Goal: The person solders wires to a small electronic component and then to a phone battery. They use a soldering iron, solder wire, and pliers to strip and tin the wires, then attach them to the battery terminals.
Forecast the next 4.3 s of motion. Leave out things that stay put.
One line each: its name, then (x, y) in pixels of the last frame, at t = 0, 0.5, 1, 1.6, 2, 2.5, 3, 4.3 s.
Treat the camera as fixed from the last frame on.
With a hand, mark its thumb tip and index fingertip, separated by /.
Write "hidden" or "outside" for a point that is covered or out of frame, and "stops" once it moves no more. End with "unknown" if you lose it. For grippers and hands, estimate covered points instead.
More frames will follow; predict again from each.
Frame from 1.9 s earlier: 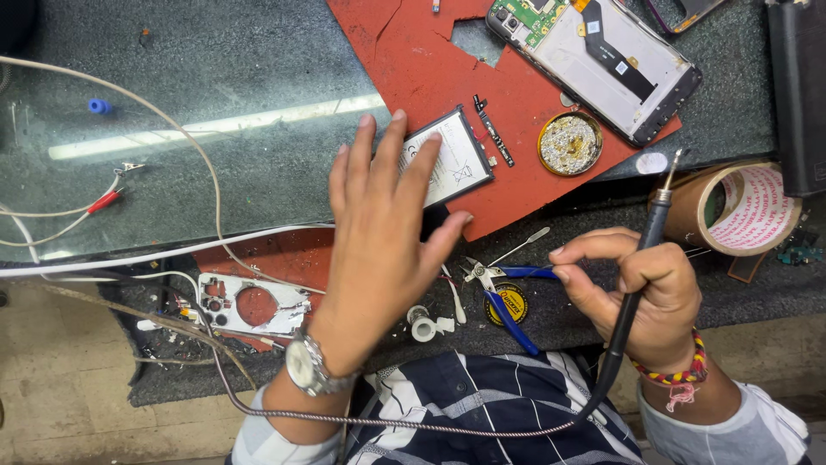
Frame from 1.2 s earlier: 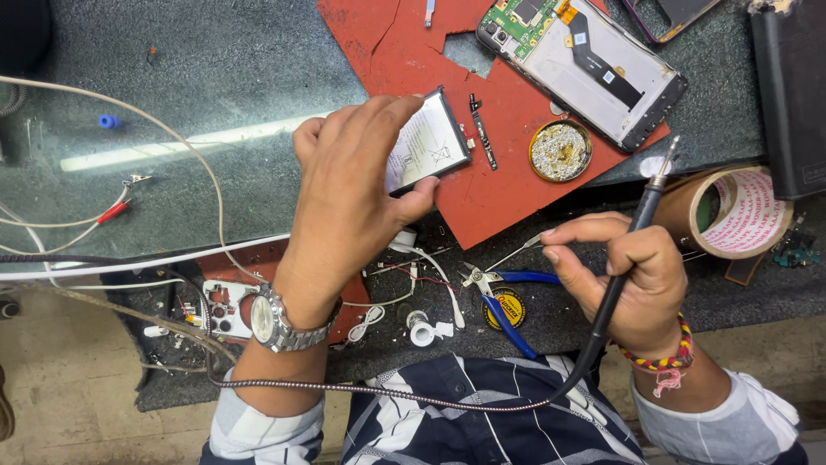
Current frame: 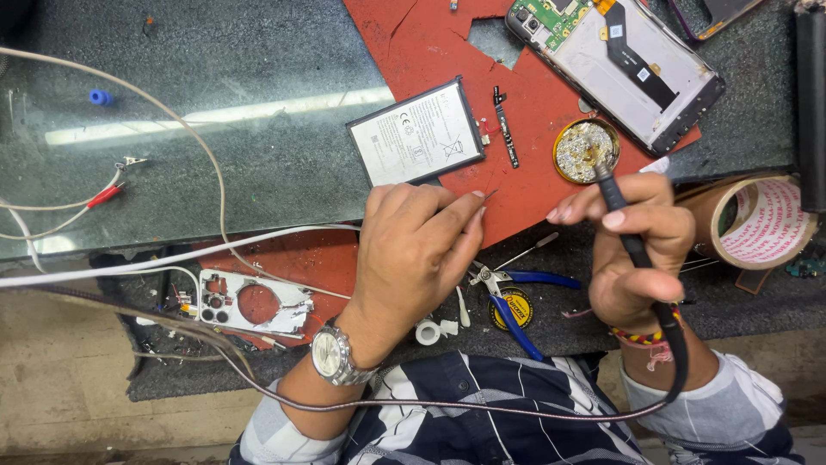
black soldering iron: (629, 236) (581, 255) (577, 249) (578, 248) (576, 246) (597, 250) (617, 295) (664, 287)
short thin red wire: (488, 198) (484, 190) (482, 192) (482, 191) (481, 190) (492, 206) (541, 286) (560, 282)
left hand: (477, 218)/(478, 198) (478, 214)/(476, 191) (479, 215)/(477, 190) (480, 213)/(479, 190) (480, 213)/(476, 190) (484, 226)/(485, 200) (528, 308)/(533, 282) (533, 354)/(516, 291)
right hand: (672, 297)/(618, 218) (544, 244)/(566, 235) (540, 239)/(559, 232) (539, 238)/(562, 231) (537, 236)/(560, 230) (561, 242)/(587, 231) (548, 281)/(599, 280) (595, 270)/(654, 274)

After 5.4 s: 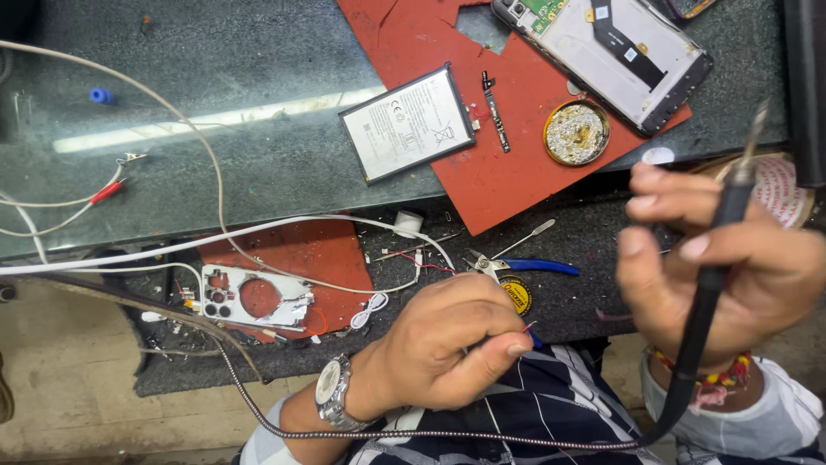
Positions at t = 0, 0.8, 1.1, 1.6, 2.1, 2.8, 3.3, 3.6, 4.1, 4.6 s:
black soldering iron: (719, 245) (633, 335) (594, 332) (595, 273) (593, 257) (611, 220) (577, 233) (576, 231) stops
short thin red wire: (529, 327) (533, 310) (518, 287) (518, 268) (520, 255) (483, 181) (483, 176) stops
left hand: (521, 347)/(514, 339) (515, 313)/(526, 302) (502, 287)/(511, 280) (517, 292)/(499, 261) (511, 277)/(506, 260) (475, 193)/(466, 191) (478, 190)/(462, 190) (482, 194)/(465, 194) (485, 194)/(468, 197) (483, 195)/(468, 200)
right hand: (643, 242)/(705, 242) (539, 324)/(605, 343) (510, 311)/(561, 333) (541, 284)/(582, 271) (539, 263)/(582, 250) (644, 253)/(575, 209) (540, 222)/(563, 214) (539, 219)/(561, 210) stops

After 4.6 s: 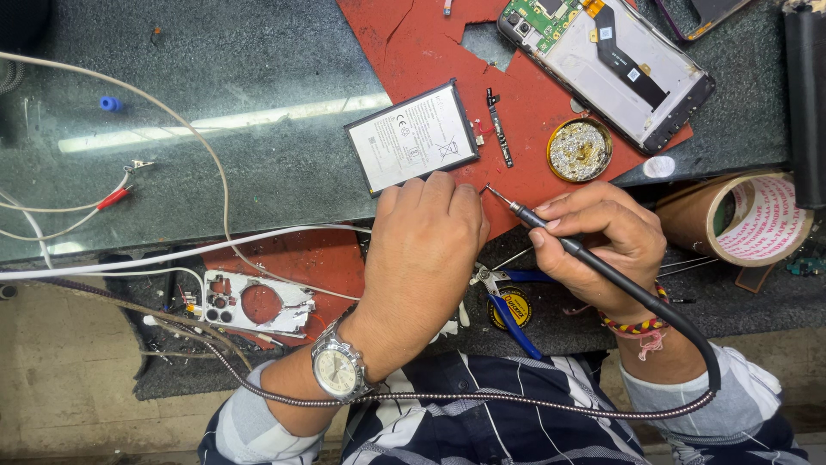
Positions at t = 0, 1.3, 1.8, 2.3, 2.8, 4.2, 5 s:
black soldering iron: (569, 245) (596, 257) (611, 291) (707, 250) (619, 295) (640, 208) (555, 253)
short thin red wire: (481, 191) hidden (538, 277) (534, 283) (529, 289) (489, 202) (472, 198)
left hand: (481, 212)/(466, 217) (506, 242)/(495, 229) (532, 302)/(527, 280) (517, 315)/(511, 298) (523, 309)/(521, 287) (478, 220)/(474, 200) (464, 214)/(459, 194)
right hand: (534, 233)/(555, 225) (551, 242)/(562, 235) (546, 268)/(586, 279) (646, 226)/(688, 229) (550, 294)/(598, 288) (582, 191)/(624, 180) (522, 234)/(534, 233)

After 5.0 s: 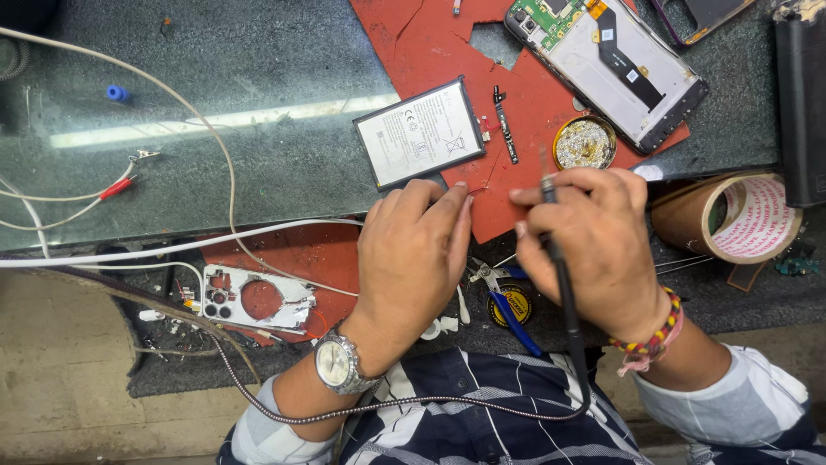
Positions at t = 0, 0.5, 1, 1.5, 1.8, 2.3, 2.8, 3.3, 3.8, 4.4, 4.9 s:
black soldering iron: (558, 245) (557, 251) (545, 251) (569, 247) (619, 236) (618, 230) (621, 229) (543, 253) stops
left hand: (470, 207)/(465, 187) (473, 203)/(463, 208) (473, 203)/(462, 205) (470, 206)/(460, 200) stops
right hand: (526, 228)/(538, 225) (523, 238)/(536, 224) (517, 238)/(523, 227) (541, 231)/(554, 221) (586, 204)/(605, 200) (585, 202)/(601, 195) (587, 199)/(602, 192) (519, 239)/(525, 229) (513, 241)/(518, 230) stops

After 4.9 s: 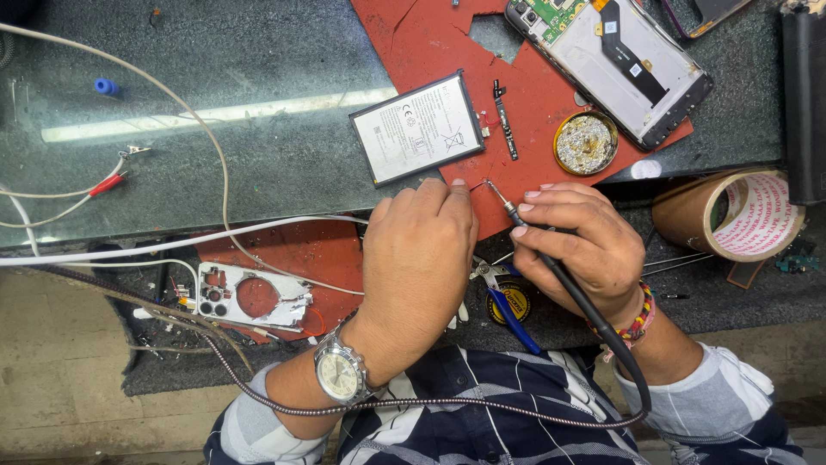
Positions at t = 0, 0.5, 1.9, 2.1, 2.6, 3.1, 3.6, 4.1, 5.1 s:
black soldering iron: (542, 252) (539, 253) (538, 252) (541, 250) (622, 224) (617, 224) (619, 224) (549, 248) (541, 246)
right hand: (515, 236)/(518, 228) (514, 238)/(518, 230) (512, 232)/(517, 225) (517, 235)/(522, 226) (594, 197)/(612, 192) (588, 202)/(605, 195) (593, 202)/(608, 195) (524, 232)/(530, 221) (512, 233)/(515, 221)

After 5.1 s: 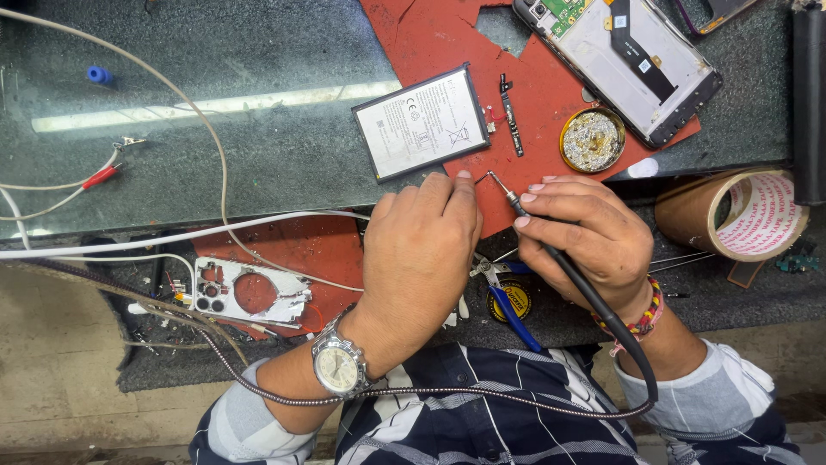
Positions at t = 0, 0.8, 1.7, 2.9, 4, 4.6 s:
black soldering iron: (547, 244) (603, 251) (587, 291) (652, 221) (544, 207) (584, 234)
short thin red wire: (480, 178) (496, 203) (525, 263) (506, 248) (481, 201) (484, 185)
left hand: (474, 206)/(466, 176) (484, 225)/(482, 205) (518, 278)/(520, 263) (495, 264)/(492, 250) (469, 225)/(466, 209) (476, 208)/(471, 190)
right hand: (518, 230)/(522, 219) (559, 227)/(581, 215) (524, 268)/(560, 262) (606, 171)/(634, 167) (500, 185)/(524, 169) (533, 210)/(556, 193)

